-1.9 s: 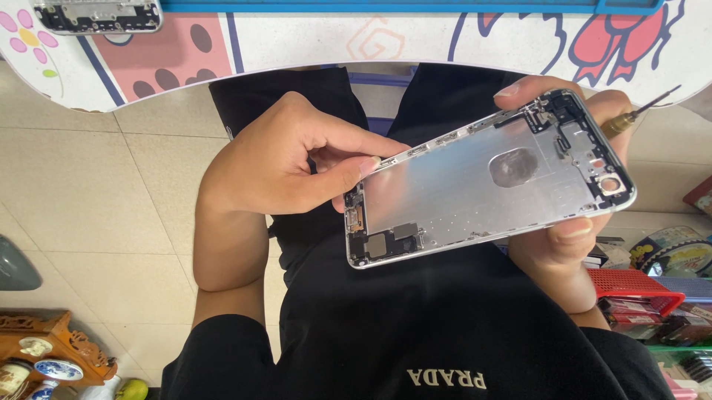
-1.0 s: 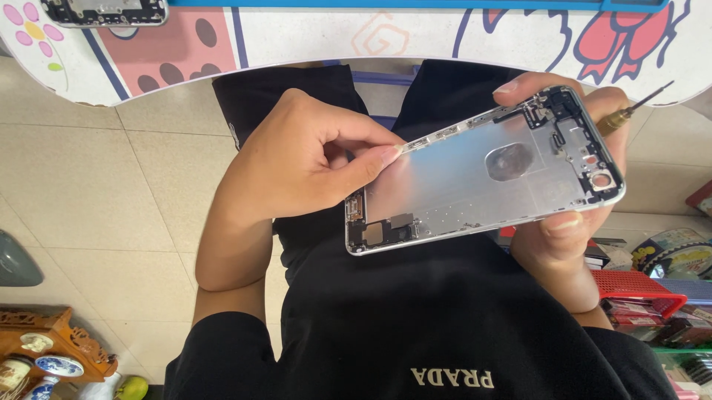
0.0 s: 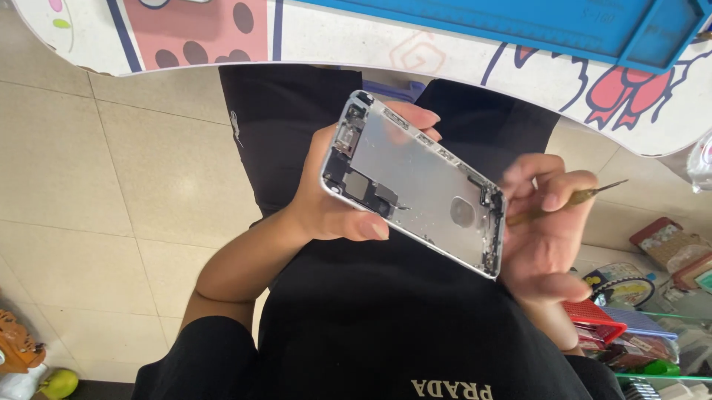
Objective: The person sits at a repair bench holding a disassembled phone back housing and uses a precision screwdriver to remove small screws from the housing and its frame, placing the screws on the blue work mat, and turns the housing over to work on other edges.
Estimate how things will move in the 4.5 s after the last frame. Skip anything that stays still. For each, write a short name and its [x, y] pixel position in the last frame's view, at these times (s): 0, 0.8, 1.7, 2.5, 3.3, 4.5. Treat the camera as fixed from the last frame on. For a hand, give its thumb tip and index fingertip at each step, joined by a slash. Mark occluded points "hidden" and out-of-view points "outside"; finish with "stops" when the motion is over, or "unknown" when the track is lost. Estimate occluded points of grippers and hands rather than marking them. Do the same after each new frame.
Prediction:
silver phone back housing: [416, 187] [427, 277] [429, 278] [458, 217] [492, 201] [518, 211]
gold precision screwdriver: [556, 206] [484, 221] [486, 222] [548, 178] [584, 148] [608, 139]
left hand: [381, 231]/[419, 120] [419, 310]/[454, 228] [420, 314]/[457, 230] [411, 264]/[412, 162] [420, 252]/[417, 159] [425, 192]/[450, 184]
right hand: [564, 270]/[552, 199] [458, 223]/[439, 189] [458, 228]/[442, 192] [553, 237]/[532, 172] [606, 274]/[577, 129] [608, 216]/[604, 114]

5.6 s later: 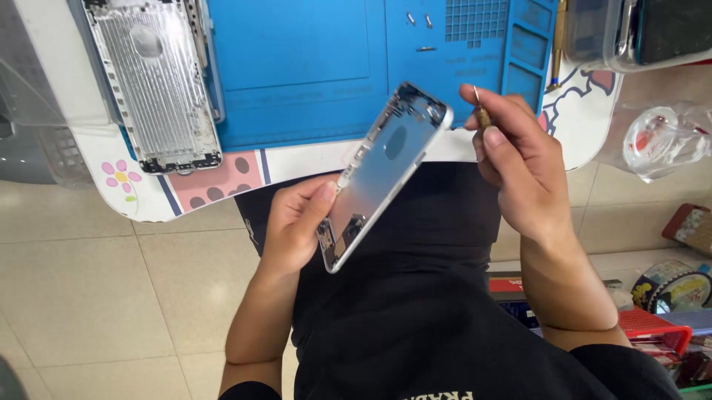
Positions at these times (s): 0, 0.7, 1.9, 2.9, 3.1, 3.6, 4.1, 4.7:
silver phone back housing: [378, 172] [330, 102] [295, 102] [308, 98] [308, 99] [312, 98] [316, 93] [336, 89]
gold precision screwdriver: [485, 124] outside outside outside outside outside outside [467, 122]
left hand: [330, 191]/[355, 180] [276, 122]/[297, 112] [263, 125]/[282, 114] [267, 123]/[287, 111] [267, 124]/[288, 112] [270, 124]/[290, 112] [269, 121]/[290, 107] [276, 117]/[297, 98]
right hand: [492, 132]/[480, 85] outside outside outside outside outside outside [442, 108]/[437, 109]

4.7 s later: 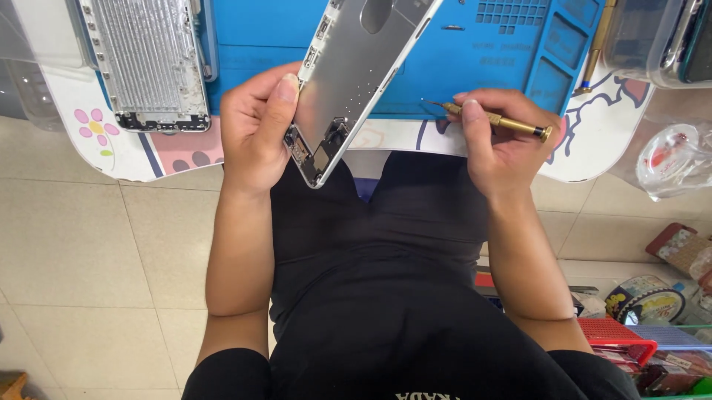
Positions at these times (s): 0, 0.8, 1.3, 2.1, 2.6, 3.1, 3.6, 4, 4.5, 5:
silver phone back housing: [358, 61] [361, 65] [367, 74] [365, 75] [361, 76] stops
gold precision screwdriver: [495, 119] [460, 150] [489, 135] [493, 107] [490, 105] [486, 109] [479, 115] [456, 148] [462, 138] [457, 119]
right hand: [471, 100]/[465, 99] [433, 124]/[420, 107] [463, 112]/[463, 99] [463, 88]/[463, 96] [459, 87]/[459, 95] [450, 90]/[447, 99] [447, 94]/[443, 96] [428, 118]/[418, 97] [443, 121]/[442, 108] [458, 117]/[465, 108]

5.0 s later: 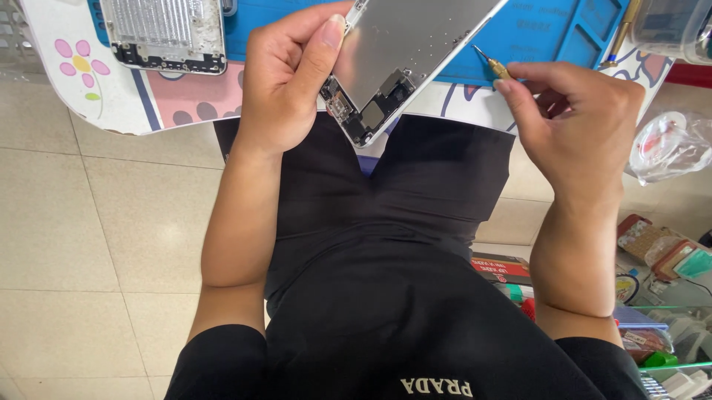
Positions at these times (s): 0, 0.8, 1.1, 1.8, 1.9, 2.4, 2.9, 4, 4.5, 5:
gold precision screwdriver: [506, 80] [529, 60] [525, 62] [544, 48] [541, 49] [532, 53] [528, 50] [523, 69] stops
right hand: [507, 79]/[517, 68] [513, 90]/[521, 64] [489, 127]/[518, 34] [514, 39]/[509, 41] [508, 41]/[506, 43] [497, 42]/[500, 47] [499, 40]/[500, 43] [485, 44]/[496, 50] [485, 46]/[485, 60] [485, 46]/[485, 58]

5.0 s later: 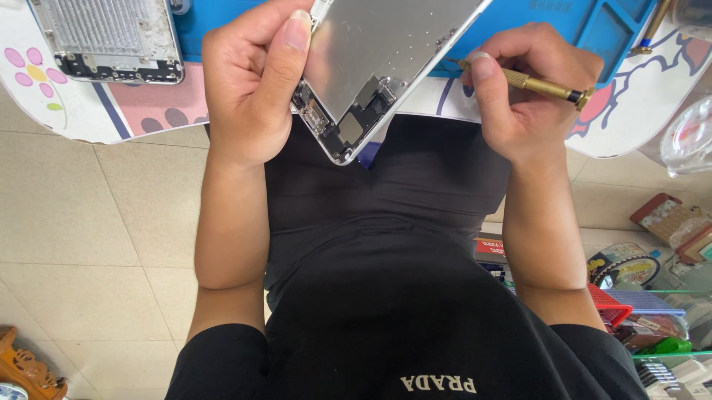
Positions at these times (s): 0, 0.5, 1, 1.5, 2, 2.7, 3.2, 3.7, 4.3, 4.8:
gold precision screwdriver: [523, 80] [516, 89] [515, 90] [507, 103] [512, 105] [524, 77] [523, 68] [520, 68] [522, 69] [514, 76]
left hand: [298, 28]/[325, 11] [299, 30]/[326, 14] [298, 30]/[326, 20] [296, 29]/[328, 20] [298, 29]/[329, 20] [292, 24]/[323, 22] stops
right hand: [484, 50]/[484, 63] [475, 61]/[477, 70] [473, 62]/[478, 72] [468, 77]/[460, 69] [468, 74]/[465, 54] [478, 65]/[478, 59] [482, 51]/[484, 60] [481, 50]/[482, 61] [480, 50]/[479, 49] [471, 58]/[470, 53]

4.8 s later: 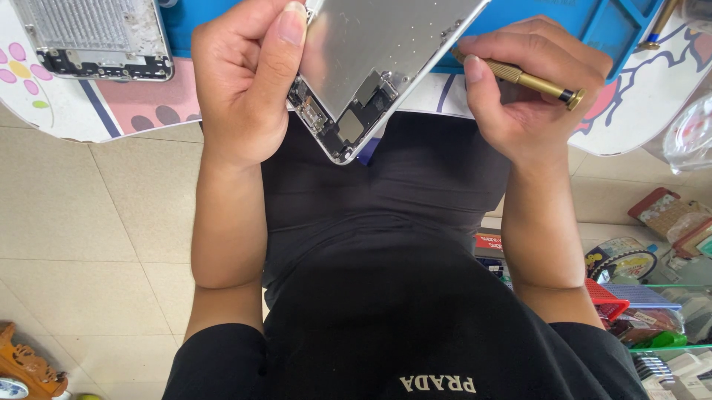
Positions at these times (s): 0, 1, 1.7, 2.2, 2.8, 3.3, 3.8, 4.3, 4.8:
silver phone back housing: [388, 27] [392, 28] [396, 29] [398, 25] [412, 35] [441, 54] [453, 50] stops
gold precision screwdriver: [516, 76] [504, 94] [504, 98] [526, 93] [501, 166] [438, 134] [444, 122] [440, 116] [440, 116]
left hand: [292, 21]/[321, 25] [294, 26]/[324, 16] [297, 28]/[325, 13] [298, 28]/[324, 10] [311, 40]/[335, 12] [348, 57]/[372, 27] [358, 57]/[378, 36] stops
right hand: [473, 58]/[472, 52] [468, 68]/[466, 56] [467, 72]/[463, 61] [490, 69]/[509, 50] [471, 149]/[493, 130] [409, 114]/[422, 111] [418, 106]/[421, 97] [414, 103]/[418, 89] [412, 101]/[419, 87]

